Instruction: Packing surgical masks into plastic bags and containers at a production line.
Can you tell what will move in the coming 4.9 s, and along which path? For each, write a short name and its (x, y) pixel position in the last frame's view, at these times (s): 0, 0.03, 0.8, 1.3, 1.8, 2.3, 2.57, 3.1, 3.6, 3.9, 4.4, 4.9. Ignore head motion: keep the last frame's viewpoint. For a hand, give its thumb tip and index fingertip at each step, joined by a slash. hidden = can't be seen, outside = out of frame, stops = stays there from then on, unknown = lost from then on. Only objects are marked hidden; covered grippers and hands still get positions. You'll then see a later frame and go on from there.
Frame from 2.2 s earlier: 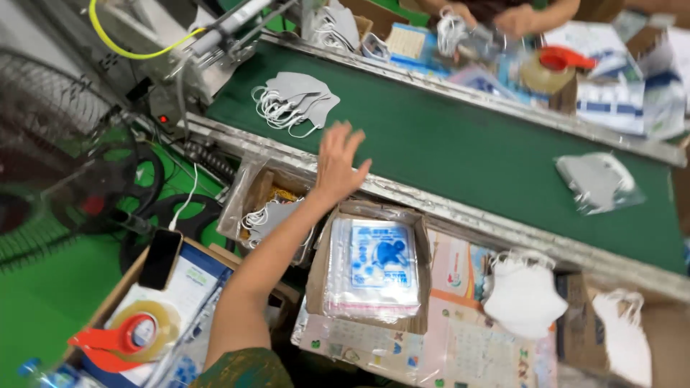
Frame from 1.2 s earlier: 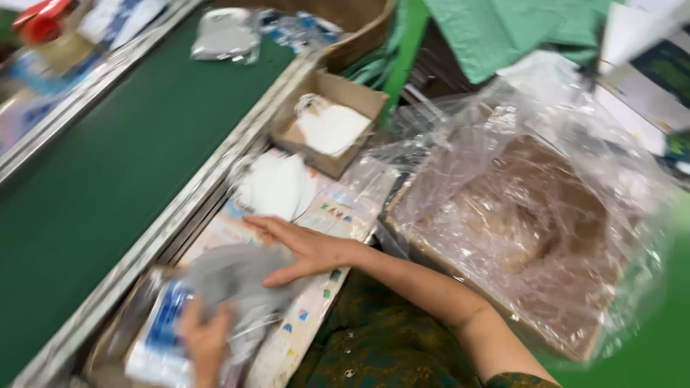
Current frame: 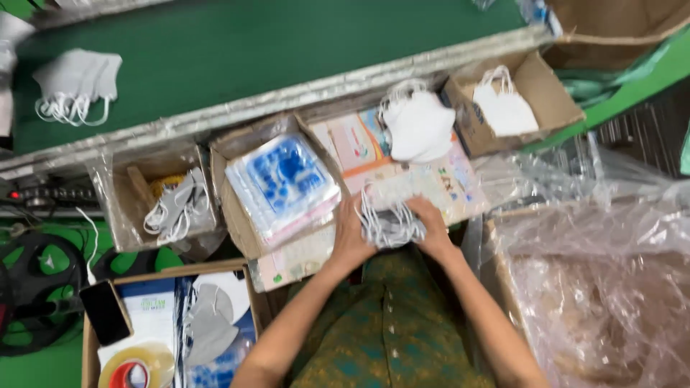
stack of grey masks: (390, 224) (392, 228) (385, 239) (387, 209) (387, 198) (405, 195) (370, 212) (419, 223) (399, 221) (398, 251) (400, 256) (410, 267)
clear plastic bag: hidden hidden hidden (283, 179) (310, 182) (346, 187) (365, 211) (403, 218) (396, 211) (397, 240) (399, 248) (410, 259)
left hand: (391, 233)/(368, 189) (390, 231)/(366, 188) (384, 244)/(388, 221) (301, 189)/(302, 188) (338, 192)/(338, 188) (344, 192)/(344, 188) (378, 207)/(355, 159) (395, 242)/(392, 174) (395, 233)/(399, 206) (396, 246)/(403, 222) (398, 240)/(407, 209) (405, 248)/(410, 201)
right hand: (400, 225)/(403, 201) (399, 225)/(403, 201) (380, 239)/(391, 184) (389, 223)/(393, 201) (384, 211)/(389, 193) (395, 208)/(404, 186) (396, 206)/(396, 198) (434, 229)/(436, 208) (407, 238)/(407, 221) (407, 244)/(409, 228) (415, 239)/(414, 229) (421, 208)/(419, 197)

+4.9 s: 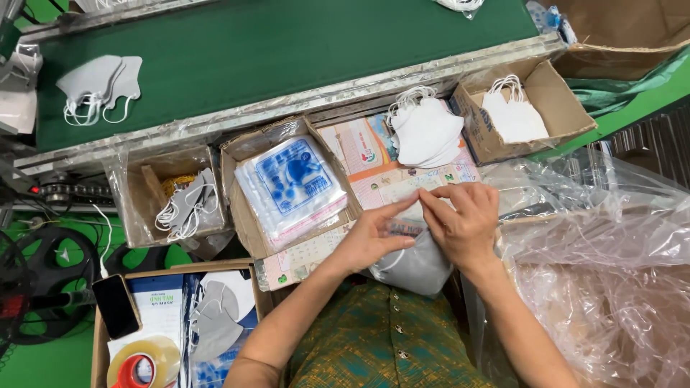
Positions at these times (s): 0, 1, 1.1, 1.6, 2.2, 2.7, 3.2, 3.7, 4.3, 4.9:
stack of grey masks: (413, 259) (425, 247) (423, 252) (423, 284) (379, 126) outside stops
clear plastic bag: (413, 251) (426, 237) (424, 242) (423, 278) (376, 121) outside stops
stack of grey masks: (100, 84) (100, 84) (100, 84) (100, 84) (100, 84) (100, 84) (100, 84) (156, 64) (355, 175) (448, 159)
left hand: (409, 243)/(414, 196) (417, 234)/(420, 188) (412, 237)/(419, 193) (366, 223)/(376, 227) (267, 174)/(257, 159) (245, 156)/(232, 143) (214, 82)/(196, 64) (190, 68)/(143, 47) (338, 178)/(340, 163) (339, 195)/(335, 170)
right hand: (425, 202)/(423, 191) (487, 254)/(496, 213) (467, 242)/(461, 215) (484, 250)/(469, 250) (406, 120)/(417, 120) (375, 158)/(375, 151) (370, 183)/(377, 191) (372, 183)/(376, 194) (388, 169)/(384, 135) (436, 186)/(441, 166)

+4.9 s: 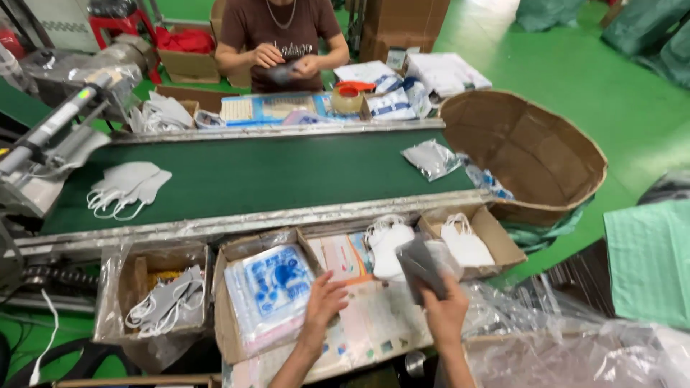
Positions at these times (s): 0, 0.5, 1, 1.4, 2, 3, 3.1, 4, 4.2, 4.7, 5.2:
stack of grey masks: (424, 269) (370, 304) (371, 334) (376, 333) (375, 355) (373, 320) (375, 319) (391, 329) (379, 314) (372, 338) (372, 349)
clear plastic bag: hidden hidden hidden hidden hidden (309, 281) (322, 281) (385, 325) (378, 311) (374, 330) (374, 340)
left hand: (331, 293)/(329, 274) (362, 325)/(357, 308) (378, 352)/(354, 296) (380, 350)/(357, 288) (379, 366)/(388, 319) (335, 291)/(335, 286) (339, 293)/(338, 288) (373, 334)/(369, 275) (375, 339)/(376, 304) (371, 341)/(372, 317) (373, 338)/(378, 311)
right hand: (414, 294)/(418, 278) (393, 315)/(417, 285) (381, 349)/(381, 324) (371, 350)/(378, 324) (361, 369)/(360, 324) (365, 338)/(374, 315) (367, 332)/(376, 309) (410, 337)/(410, 326) (400, 329)/(399, 313) (387, 331)/(391, 317) (386, 335)/(386, 321)

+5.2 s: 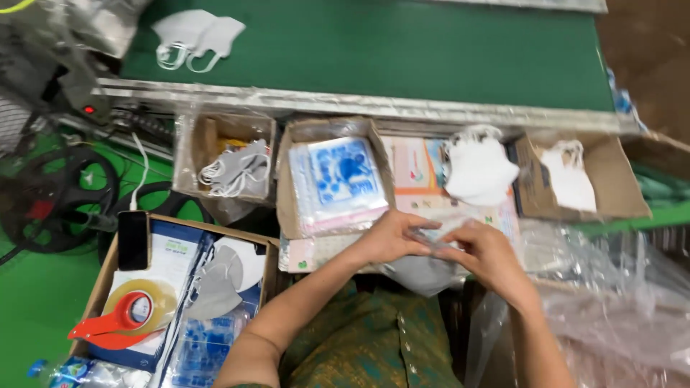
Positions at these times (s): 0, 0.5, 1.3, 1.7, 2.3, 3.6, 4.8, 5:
stack of grey masks: (424, 264) (426, 284) (436, 274) (430, 289) (420, 276) (425, 259) (557, 98) (557, 98)
clear plastic bag: (426, 254) (427, 275) (443, 265) (440, 282) (425, 268) (426, 252) (557, 98) (557, 98)
stack of grey masks: (197, 36) (197, 36) (197, 36) (197, 36) (197, 36) (197, 36) (197, 36) (252, 35)
left hand: (425, 252)/(437, 227) (435, 262)/(450, 212) (439, 258)/(448, 205) (443, 276)/(460, 226) (432, 259)/(441, 218) (393, 226)/(389, 212) (286, 60)/outside (277, 53)/(252, 26)
right hand: (442, 255)/(445, 240) (456, 226)/(460, 213) (644, 380)/(644, 369) (520, 303)/(544, 269) (621, 370)/(620, 358) (455, 243)/(479, 246) (455, 219)/(453, 213) (451, 222)/(448, 214)

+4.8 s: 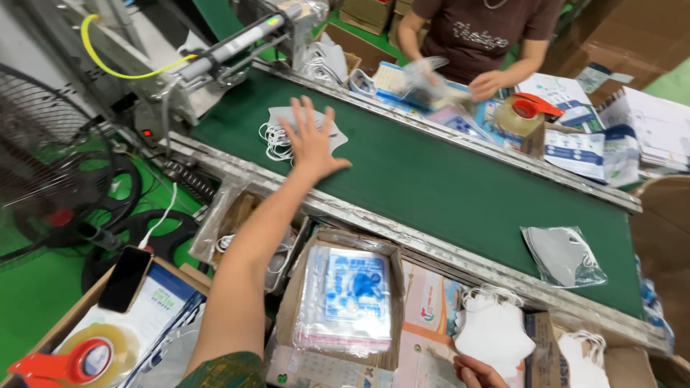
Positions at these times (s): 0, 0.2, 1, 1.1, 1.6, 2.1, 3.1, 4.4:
stack of grey masks: (302, 131) (324, 132) outside outside outside outside outside outside
clear plastic bag: hidden hidden hidden hidden hidden hidden (357, 307) outside
left hand: (347, 166)/(328, 110) (339, 152)/(326, 124) (392, 366)/(410, 341) outside/(414, 357) outside outside (372, 341)/(373, 334) outside
right hand: (464, 366)/(463, 357) (460, 370)/(459, 359) outside outside outside outside outside outside

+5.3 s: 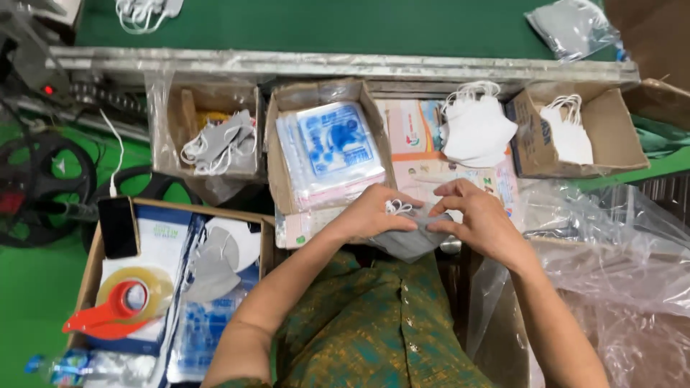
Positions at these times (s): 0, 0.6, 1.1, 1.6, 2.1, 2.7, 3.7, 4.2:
stack of grey masks: (412, 230) (416, 244) (420, 255) (410, 226) (418, 255) (391, 219) outside outside
clear plastic bag: (414, 222) (421, 232) (422, 248) (413, 215) (421, 247) (389, 215) outside outside
loose bunch of grey masks: (219, 142) (219, 142) (219, 142) (219, 142) (219, 142) (219, 142) (224, 144) (251, 145)
left hand: (410, 231)/(419, 206) (415, 226)/(424, 179) (420, 241)/(432, 189) (404, 216)/(400, 167) (392, 220)/(405, 192) (352, 183)/(344, 174) (221, 138)/(215, 133) (234, 157)/(234, 147)
right hand: (432, 230)/(436, 215) (465, 204)/(467, 189) (525, 213)/(537, 205) unknown

